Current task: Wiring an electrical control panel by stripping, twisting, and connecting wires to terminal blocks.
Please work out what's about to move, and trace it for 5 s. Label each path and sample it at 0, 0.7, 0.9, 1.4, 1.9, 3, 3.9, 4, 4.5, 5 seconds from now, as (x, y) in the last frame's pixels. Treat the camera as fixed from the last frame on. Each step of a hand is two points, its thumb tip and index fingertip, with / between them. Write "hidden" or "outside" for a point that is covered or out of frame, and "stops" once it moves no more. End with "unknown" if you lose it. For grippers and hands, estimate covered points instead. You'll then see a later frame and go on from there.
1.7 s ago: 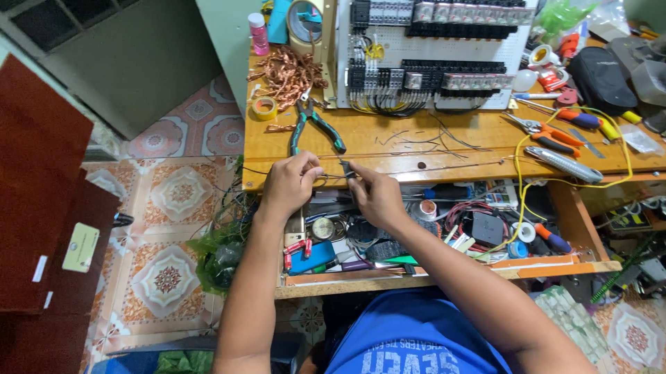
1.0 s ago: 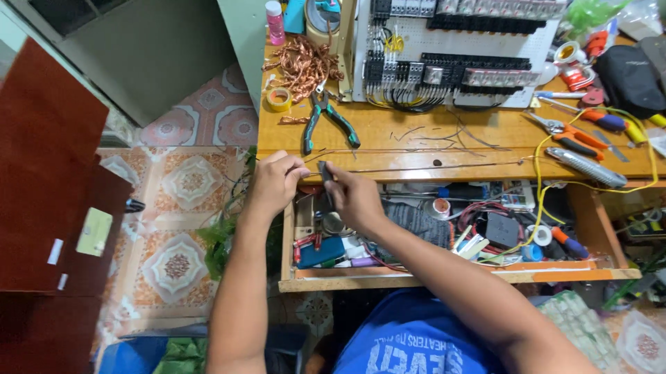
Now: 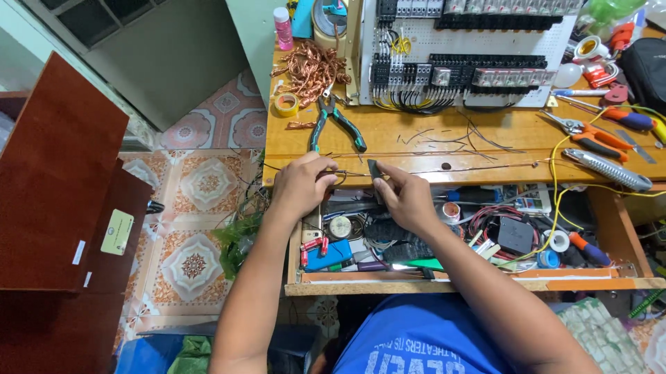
grey utility knife blade: (375, 171) (373, 174) (370, 174) (369, 174) (367, 172) (367, 173) (365, 170) (363, 170) (357, 170) (351, 170)
right hand: (379, 183)/(377, 165) (378, 180)/(375, 163) (377, 181)/(374, 165) (374, 177)/(370, 163) (373, 181)/(372, 167) (374, 183)/(371, 165) (368, 182)/(367, 168) (366, 181)/(366, 167) (359, 180)/(358, 166) (355, 179)/(354, 166)

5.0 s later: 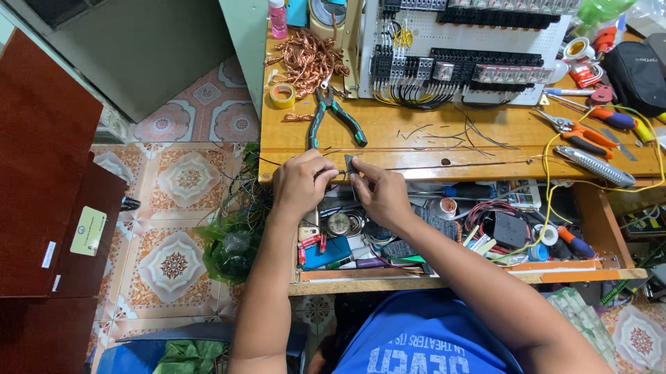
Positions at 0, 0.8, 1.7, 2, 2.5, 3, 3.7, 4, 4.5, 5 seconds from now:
grey utility knife blade: (350, 166) (348, 168) (368, 155) (378, 122) stops
partly stripped black copper wire: (344, 171) (344, 173) (352, 169) (352, 171) (344, 172) (344, 173) (353, 173) (358, 168) (372, 168) (391, 184)
left hand: (335, 171)/(334, 172) (337, 172)/(336, 172) (337, 169)/(335, 169) (336, 171)/(334, 171) (336, 172)/(335, 172) (338, 172)/(337, 172) (340, 171)/(340, 173) (340, 166)/(340, 168) (360, 164)/(358, 159) (388, 187)/(388, 182)
right hand: (355, 175)/(353, 161) (354, 176)/(350, 160) (376, 157)/(374, 137) (382, 130)/(378, 109) (354, 185)/(351, 169) (347, 171)/(351, 173) (362, 149)/(362, 156) (441, 123)/(440, 116) (402, 160)/(399, 151) (394, 186)/(390, 181)

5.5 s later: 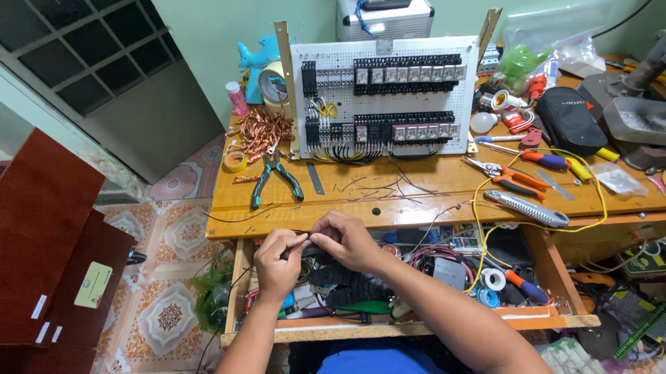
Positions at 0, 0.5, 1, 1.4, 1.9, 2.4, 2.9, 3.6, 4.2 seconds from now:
right hand: (314, 237)/(315, 234) (316, 248)/(310, 240) (314, 245)/(307, 231) (316, 245)/(309, 232) (316, 244)/(306, 230) (312, 247)/(303, 222) (311, 249)/(302, 226) (314, 245)/(305, 222) (314, 244)/(305, 221)

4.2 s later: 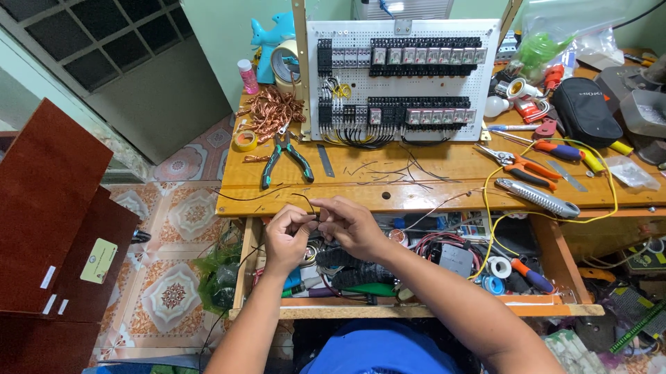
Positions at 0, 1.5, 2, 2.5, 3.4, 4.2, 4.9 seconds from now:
partly stripped black copper wire: (316, 215) (306, 199) (300, 197) (298, 199) (301, 206) (287, 194) (271, 195)
thin strip of black insulation: hidden (498, 146) (484, 141) (397, 177) (537, 146) (272, 103) (203, 138)
left hand: (317, 217)/(314, 219) (293, 200)/(290, 202) (287, 195)/(284, 198) (285, 196)/(281, 200) (285, 206)/(286, 210) (278, 197)/(273, 195) (258, 195)/(263, 194)
right hand: (321, 223)/(313, 200) (573, 127)/(560, 109) (501, 131)/(499, 121) (407, 185)/(402, 177) (563, 125)/(567, 123) (286, 108)/(288, 114) (206, 140)/(211, 137)

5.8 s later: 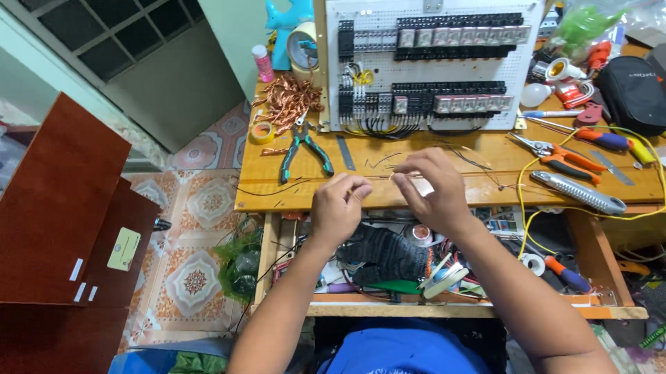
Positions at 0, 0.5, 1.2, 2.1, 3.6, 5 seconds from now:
partly stripped black copper wire: (380, 178) (362, 201) (358, 217) (366, 209) (309, 247) (306, 245)
left hand: (371, 183)/(371, 185) (359, 199)/(357, 199) (346, 213)/(346, 229) (357, 217)/(354, 215) (300, 253)/(290, 255) (289, 249)/(285, 259)
right hand: (395, 176)/(395, 171) (371, 206)/(369, 207) (373, 210)/(376, 210) (376, 212)/(377, 207) (317, 251)/(311, 244) (319, 237)/(318, 238)

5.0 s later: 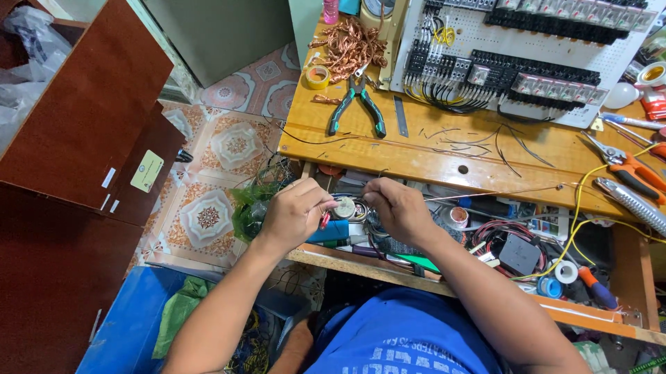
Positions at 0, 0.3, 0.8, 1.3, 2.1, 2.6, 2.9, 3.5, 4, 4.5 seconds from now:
partly stripped black copper wire: (352, 198) (353, 198) (365, 192) (363, 187) (370, 197) (358, 192) (361, 197) (363, 195) stops
left hand: (335, 199)/(329, 207) (335, 199)/(330, 206) (357, 198)/(356, 183) (352, 187)/(352, 188) (360, 201)/(356, 197) (356, 193)/(359, 183) (355, 189)/(357, 187) (359, 188)/(364, 210) (365, 195)/(361, 191) (353, 183)/(354, 182)
right hand: (365, 194)/(363, 195) (371, 189)/(370, 196) (376, 183)/(372, 191) (370, 198)/(368, 189) (377, 212)/(376, 203) (367, 201)/(361, 191) (366, 201)/(366, 197) (366, 201)/(367, 198) (368, 197)/(370, 198) (373, 195)/(373, 192)

